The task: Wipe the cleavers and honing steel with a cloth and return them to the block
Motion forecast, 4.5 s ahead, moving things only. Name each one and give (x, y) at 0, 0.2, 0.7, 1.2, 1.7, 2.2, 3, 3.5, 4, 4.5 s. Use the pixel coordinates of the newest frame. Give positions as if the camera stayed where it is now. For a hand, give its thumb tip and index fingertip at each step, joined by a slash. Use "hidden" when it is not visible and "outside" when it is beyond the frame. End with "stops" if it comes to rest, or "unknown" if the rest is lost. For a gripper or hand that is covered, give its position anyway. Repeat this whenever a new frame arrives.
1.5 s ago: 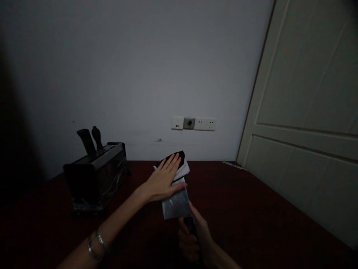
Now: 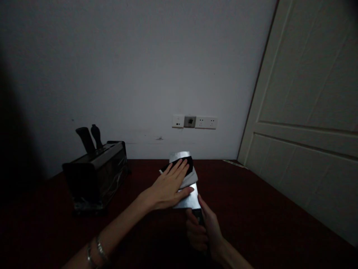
steel cleaver with black handle: (185, 194) (185, 194) (186, 194) (186, 194) (180, 201) (181, 201) (184, 193) (181, 202) stops
black and white cloth: (180, 173) (182, 179) (180, 173) (177, 170) (171, 164) (173, 167) (181, 175) (174, 163) (178, 167) (178, 167)
left hand: (192, 191)/(191, 167) (196, 196)/(196, 172) (191, 189)/(190, 169) (188, 185)/(186, 166) (186, 178)/(178, 155) (192, 185)/(181, 161) (187, 182)/(190, 165) (186, 175)/(179, 153) (190, 180)/(185, 157) unknown
right hand: (196, 196)/(197, 223) (197, 197)/(198, 223) (196, 196)/(197, 222) (196, 197)/(198, 222) (192, 203)/(193, 231) (192, 203)/(192, 230) (197, 197)/(197, 224) (192, 202)/(193, 233) stops

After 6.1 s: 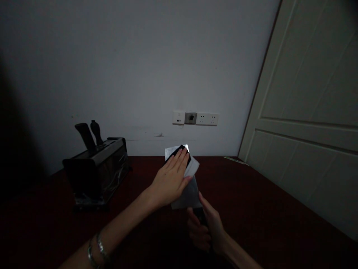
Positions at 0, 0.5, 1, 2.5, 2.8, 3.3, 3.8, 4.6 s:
black and white cloth: (182, 164) (182, 165) (179, 165) (178, 164) (184, 171) (182, 167) (181, 165) (187, 173)
left hand: (192, 177)/(190, 156) (192, 178)/(189, 156) (190, 177)/(185, 156) (190, 177)/(186, 156) (195, 186)/(193, 163) (191, 182)/(191, 161) (190, 178)/(189, 158) (195, 189)/(197, 167)

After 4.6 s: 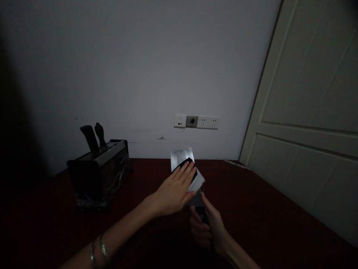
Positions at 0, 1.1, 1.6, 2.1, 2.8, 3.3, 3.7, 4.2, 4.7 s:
steel cleaver with black handle: (187, 191) (184, 196) (187, 193) (193, 187) (190, 190) (189, 190) (186, 193) (190, 188) (189, 189)
black and white cloth: (187, 176) (175, 162) (179, 163) (190, 175) (191, 176) (189, 176) (182, 167) (189, 174) hidden
left hand: (195, 193)/(197, 170) (184, 173)/(182, 153) (187, 178)/(186, 157) (198, 193)/(200, 169) (199, 194)/(201, 171) (197, 193)/(198, 170) (190, 181)/(189, 161) (194, 190)/(197, 168) unknown

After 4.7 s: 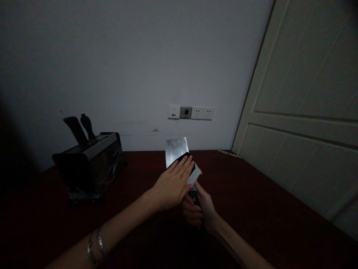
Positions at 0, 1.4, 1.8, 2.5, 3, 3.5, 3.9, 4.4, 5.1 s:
steel cleaver with black handle: (181, 177) (182, 177) (176, 181) (172, 187) (176, 183) (181, 178) (171, 188) (180, 178) (185, 175)
black and white cloth: hidden (183, 174) (174, 164) (174, 162) (173, 160) (179, 167) (164, 156) (183, 175) (178, 174)
right hand: (193, 179)/(193, 203) (193, 184)/(193, 202) (190, 182)/(189, 206) (185, 186)/(186, 212) (189, 184)/(189, 210) (193, 181)/(192, 206) (185, 189)/(187, 217) (192, 185)/(192, 206) (197, 177)/(197, 199)

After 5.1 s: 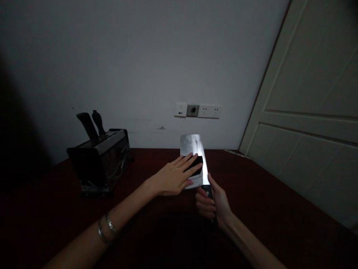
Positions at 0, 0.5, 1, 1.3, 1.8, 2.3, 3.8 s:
black and white cloth: (187, 170) (188, 171) (188, 170) (186, 157) (188, 158) (188, 159) (195, 172)
left hand: (192, 181)/(202, 164) (191, 180)/(202, 163) (194, 180)/(205, 162) (195, 161)/(191, 146) (190, 163)/(198, 154) (200, 166)/(195, 145) (209, 186)/(202, 161)

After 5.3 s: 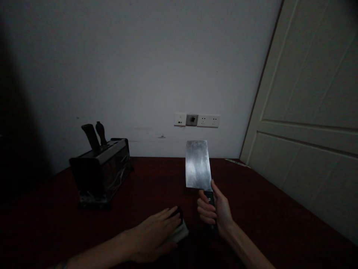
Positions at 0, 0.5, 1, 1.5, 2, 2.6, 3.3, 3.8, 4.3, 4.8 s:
steel cleaver with black handle: (199, 176) (193, 173) (190, 172) (188, 172) (185, 172) (180, 171) (177, 168) (174, 163) (174, 169) (173, 171)
black and white cloth: (172, 227) (168, 234) stops
left hand: (172, 247)/(185, 221) (168, 186)/(178, 204) (158, 185)/(171, 193) (157, 188)/(170, 191) (164, 184)/(180, 193) (177, 185)/(185, 188) (179, 180)/(188, 187) (170, 175)/(176, 195) (163, 175)/(172, 192) (161, 177)/(170, 195)
right hand: (210, 180)/(209, 202) (201, 176)/(197, 196) (198, 174)/(192, 193) (194, 176)/(183, 190) (191, 175)/(177, 186) (183, 178)/(174, 188) (184, 177)/(172, 187) (197, 178)/(185, 190) (175, 213)/(172, 203) (172, 225)/(169, 218)

